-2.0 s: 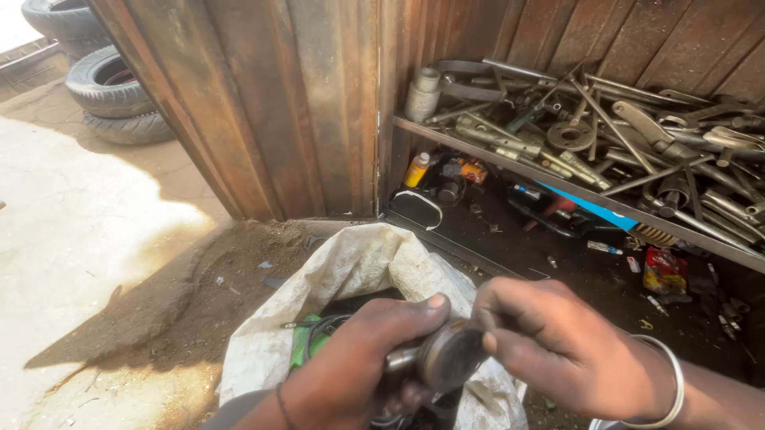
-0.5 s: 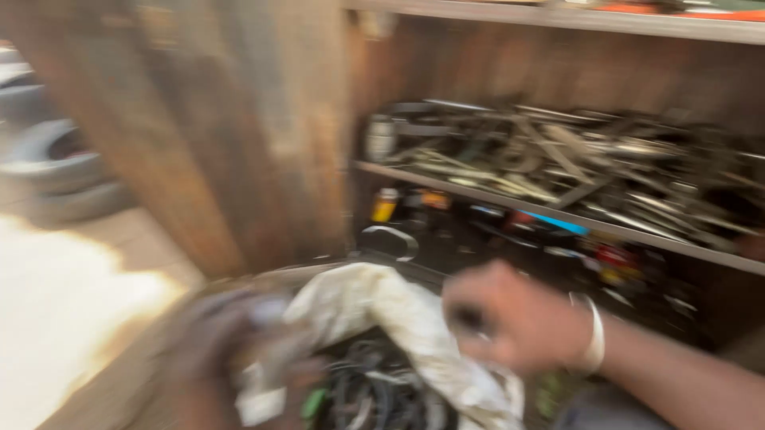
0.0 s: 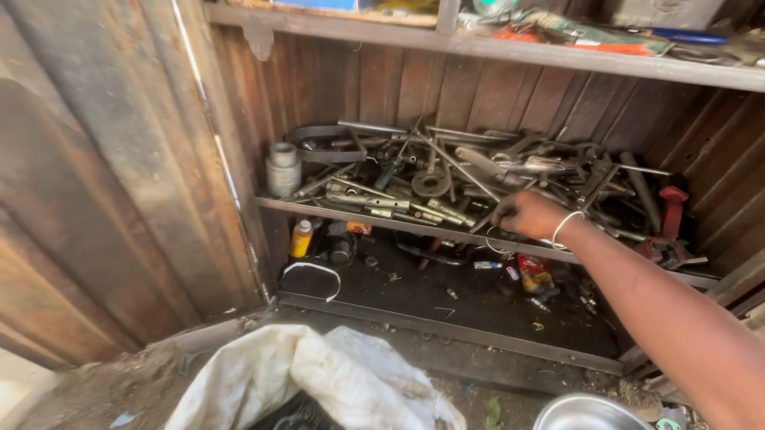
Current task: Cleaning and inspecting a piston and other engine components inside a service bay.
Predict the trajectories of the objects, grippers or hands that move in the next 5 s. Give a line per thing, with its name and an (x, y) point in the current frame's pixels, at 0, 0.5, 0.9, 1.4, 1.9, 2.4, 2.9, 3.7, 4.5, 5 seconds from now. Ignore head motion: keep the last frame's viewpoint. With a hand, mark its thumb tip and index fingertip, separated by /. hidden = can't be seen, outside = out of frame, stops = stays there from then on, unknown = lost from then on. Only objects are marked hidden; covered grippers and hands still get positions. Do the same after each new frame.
right hand: (501, 226)/(496, 222) (500, 210)/(497, 202) outside/(302, 391) outside outside outside outside outside outside outside

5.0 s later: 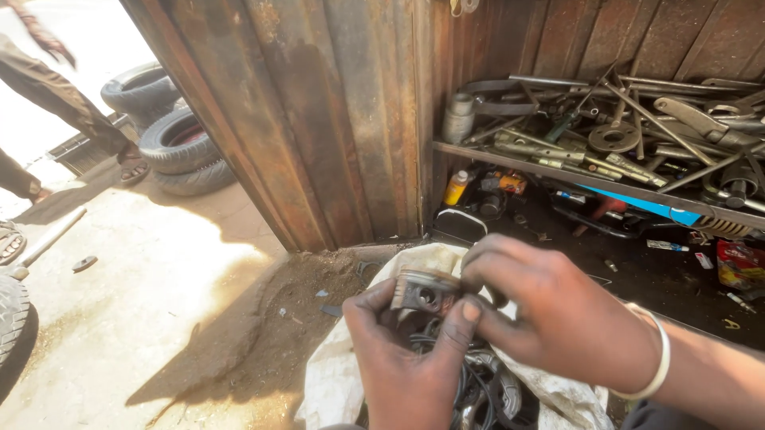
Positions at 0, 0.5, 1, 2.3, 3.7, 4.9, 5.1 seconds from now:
metal piston with dark crown: (424, 294) (420, 301) (419, 301) (408, 303) (419, 312) stops
left hand: (465, 308)/(402, 287) (447, 311)/(390, 269) (443, 308)/(395, 275) (416, 300)/(389, 266) (464, 359)/(405, 315) (452, 356)/(400, 279) (451, 355)/(400, 280)
right hand: (468, 315)/(470, 285) (454, 314)/(457, 283) (454, 308)/(458, 285) (456, 329)/(448, 298) (468, 326)/(444, 289) (469, 343)/(438, 285) (468, 342)/(440, 289)

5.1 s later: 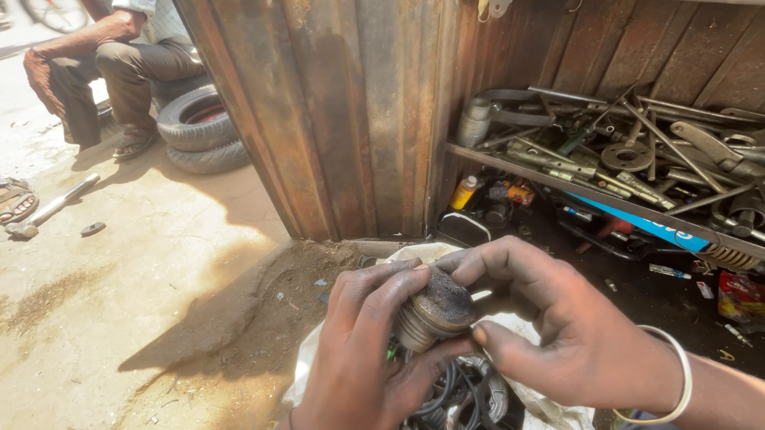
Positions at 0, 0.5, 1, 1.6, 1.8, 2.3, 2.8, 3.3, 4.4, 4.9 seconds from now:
metal piston with dark crown: (433, 308) (434, 307) (437, 306) (442, 308) (442, 308) (439, 307) (441, 308) (449, 316) (450, 380) (449, 388)
left hand: (462, 351)/(421, 269) (460, 345)/(417, 266) (458, 354)/(418, 266) (462, 357)/(422, 278) (463, 360)/(419, 280) (456, 355)/(413, 274) (463, 356)/(419, 287) (459, 364)/(422, 301) outside/(437, 331) outside/(442, 343)
right hand: (481, 339)/(457, 284) (478, 335)/(467, 295) (483, 336)/(481, 295) (486, 342)/(492, 300) (487, 340)/(500, 297) (481, 357)/(495, 298) (483, 349)/(501, 285) (495, 355)/(510, 287) (506, 419)/(526, 375) (502, 428)/(529, 387)

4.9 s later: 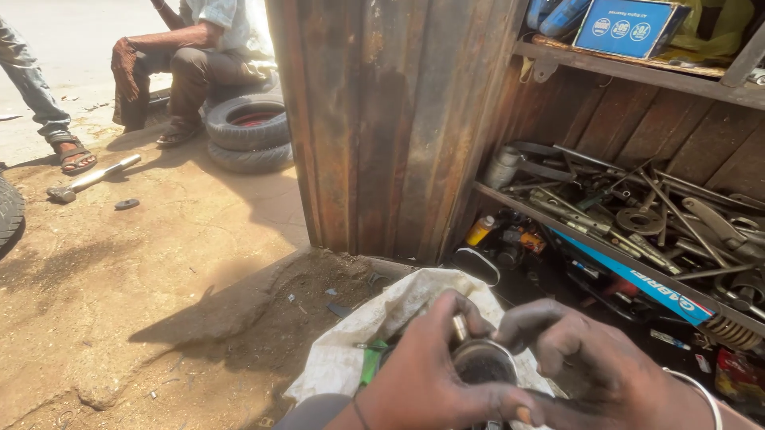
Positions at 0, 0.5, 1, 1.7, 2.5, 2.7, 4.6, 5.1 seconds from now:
metal piston with dark crown: (482, 365) (477, 366) (481, 373) (445, 388) (439, 372) (443, 373) hidden (486, 309)
left hand: (522, 405)/(476, 333) (516, 423)/(474, 337) (531, 423)/(480, 351) (470, 352)/(455, 346) (444, 309)/(456, 347) (449, 315)/(458, 339) unknown
right hand: (523, 403)/(550, 371) (514, 366)/(504, 361) (513, 398)/(518, 381) (477, 391)/(484, 388) (472, 374)/(474, 391) (471, 378)/(478, 391) (615, 284)/(599, 252) (636, 242)/(635, 238)

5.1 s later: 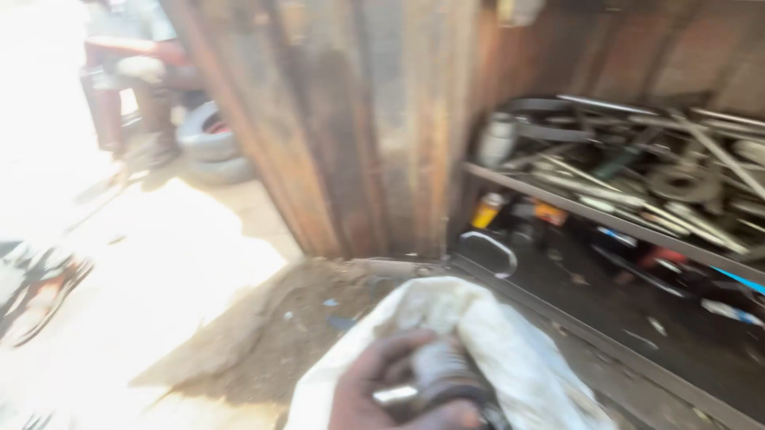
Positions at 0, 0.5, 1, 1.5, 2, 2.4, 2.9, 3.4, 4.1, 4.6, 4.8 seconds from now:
metal piston with dark crown: (445, 376) (425, 382) outside (414, 402) (403, 387) (395, 400) (379, 392) (380, 390) (391, 392) (405, 409) (408, 421)
flat steel blade tool: hidden hidden outside (501, 410) (449, 383) (436, 401) (422, 387) (423, 386) (439, 390) (449, 382) (449, 393)
left hand: (457, 404)/(421, 336) (458, 399)/(417, 335) outside/(440, 393) (435, 422)/(418, 358) (426, 413)/(408, 354) (423, 420)/(415, 381) (397, 419)/(399, 364) (399, 403)/(408, 359) (404, 404)/(402, 364) outside/(406, 369) outside/(406, 364)

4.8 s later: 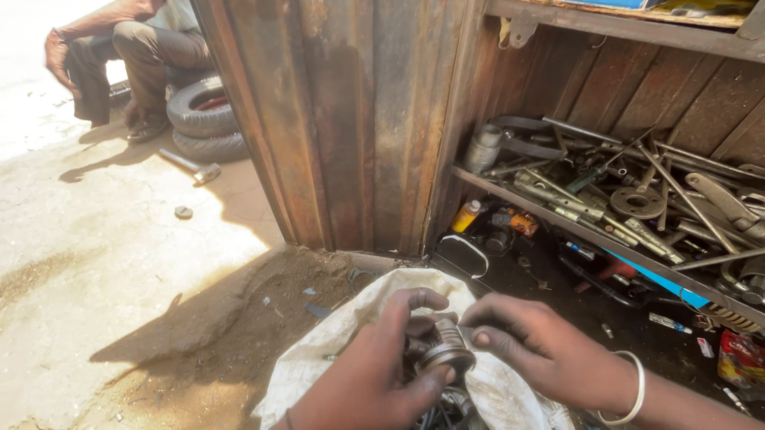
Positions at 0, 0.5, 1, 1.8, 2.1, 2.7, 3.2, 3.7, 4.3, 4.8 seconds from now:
metal piston with dark crown: (443, 348) (454, 387) (452, 397) (446, 342) (446, 351) (454, 360) (448, 378) (448, 381) (441, 368) (429, 356)
flat steel blade tool: (469, 336) hidden hidden (493, 355) (491, 350) (489, 350) (486, 366) (482, 360) (484, 344) (517, 347)
left hand: (448, 377)/(440, 305) (459, 405)/(461, 331) (460, 412)/(457, 345) (460, 368)/(437, 278) (457, 371)/(436, 293) (453, 373)/(442, 331) (451, 390)/(437, 364) (455, 391)/(447, 359) (438, 320)/(447, 345) (427, 304)/(436, 336)
right hand: (473, 340)/(469, 337) (475, 362)/(470, 362) (467, 367)/(452, 347) (478, 372)/(476, 359) (476, 374)/(489, 362) (475, 373)/(502, 360) (475, 394)/(481, 390) (471, 389)/(480, 371) (464, 365)/(477, 355) (479, 420)/(473, 404)

